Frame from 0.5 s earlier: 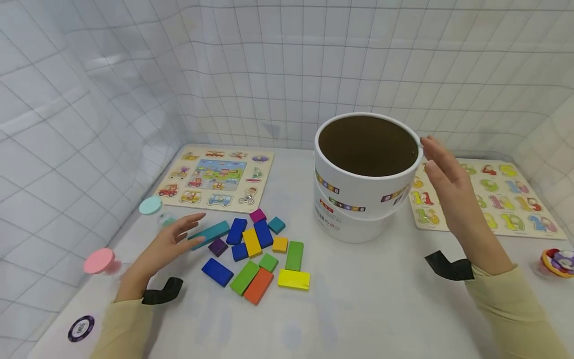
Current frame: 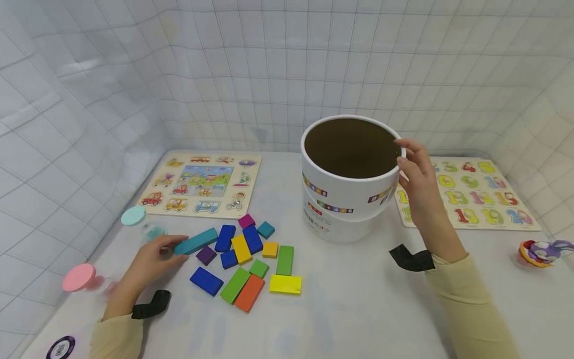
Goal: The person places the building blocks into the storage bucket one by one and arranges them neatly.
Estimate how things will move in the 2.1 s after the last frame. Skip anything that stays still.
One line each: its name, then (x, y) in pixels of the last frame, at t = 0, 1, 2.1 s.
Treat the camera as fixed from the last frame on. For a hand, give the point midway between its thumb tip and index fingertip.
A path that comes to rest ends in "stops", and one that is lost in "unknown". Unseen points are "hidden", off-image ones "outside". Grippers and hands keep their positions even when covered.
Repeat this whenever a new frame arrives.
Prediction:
white storage bucket: (348, 178) (341, 185) (335, 193)
long teal block: (196, 241) (173, 214) hidden
left hand: (179, 247) (152, 217) (319, 155)
right hand: (388, 150) (381, 150) (367, 150)

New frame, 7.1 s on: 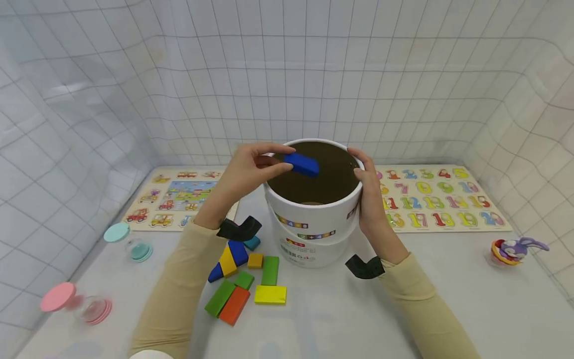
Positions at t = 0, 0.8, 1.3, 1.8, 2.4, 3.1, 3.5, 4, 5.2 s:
blue rectangular block: (213, 241) (213, 241) (210, 242) (192, 243) (285, 166) hidden hidden hidden hidden
small blue block: (215, 273) (215, 273) (215, 273) (215, 273) (215, 273) (215, 273) (215, 273) (214, 270) (300, 158)
left hand: (281, 161) (197, 229) (195, 248) (173, 236) (260, 161) (234, 158) (205, 230) (208, 273) (287, 160)

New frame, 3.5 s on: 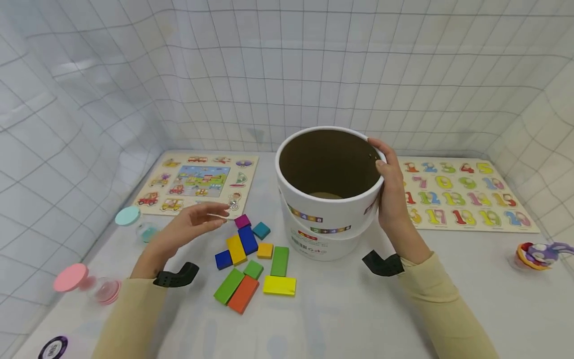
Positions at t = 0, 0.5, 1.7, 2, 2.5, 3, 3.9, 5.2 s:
small blue block: (223, 259) (223, 258) (318, 149) hidden hidden hidden hidden hidden
green rectangular block: (229, 286) (229, 286) (229, 286) (229, 286) (229, 286) (229, 286) (211, 269) hidden
left hand: (215, 217) (218, 260) (303, 150) (300, 142) (218, 232) (227, 287) (206, 264) (247, 182)

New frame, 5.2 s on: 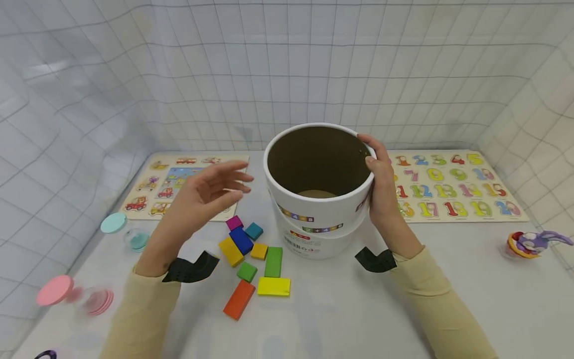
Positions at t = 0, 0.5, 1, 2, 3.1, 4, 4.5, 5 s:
red-orange rectangular block: (239, 299) (239, 299) (242, 304) (239, 270) (315, 194) stops
golden yellow rectangular block: (231, 251) (231, 251) (231, 251) (231, 251) (231, 251) (231, 252) (224, 237) (293, 146)
left hand: (235, 184) (221, 295) (241, 307) (234, 265) (215, 199) (226, 253) (214, 232) (278, 145)

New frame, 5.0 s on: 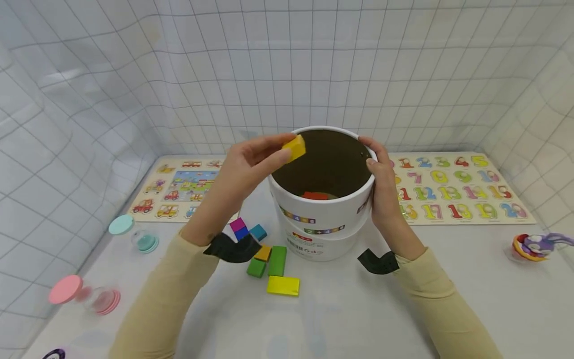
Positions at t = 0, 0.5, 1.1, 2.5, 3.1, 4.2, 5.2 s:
golden yellow rectangular block: (293, 149) (302, 193) hidden hidden hidden hidden hidden
blue rectangular block: (242, 234) (242, 234) (245, 241) (249, 253) (238, 218) (329, 191) (329, 191)
small magenta block: (237, 224) (237, 224) (237, 224) (237, 224) (237, 224) (237, 224) (249, 225)
left hand: (279, 148) (248, 154) (234, 236) (242, 254) (230, 212) (226, 219) (240, 227)

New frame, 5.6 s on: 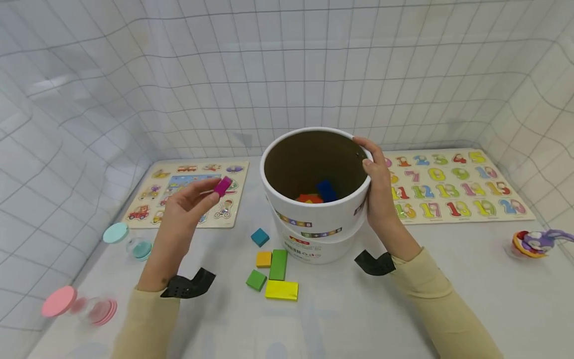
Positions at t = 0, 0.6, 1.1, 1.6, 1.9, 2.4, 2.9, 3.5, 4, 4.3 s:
small magenta block: (223, 185) (326, 197) hidden hidden hidden hidden hidden hidden hidden hidden
small teal block: (259, 237) (259, 237) (259, 237) (260, 239) (247, 234) (225, 199) (275, 162) hidden hidden hidden
left hand: (212, 189) (257, 150) (245, 222) (259, 235) (244, 232) (219, 195) (269, 165) (225, 182) (253, 254) (255, 258)

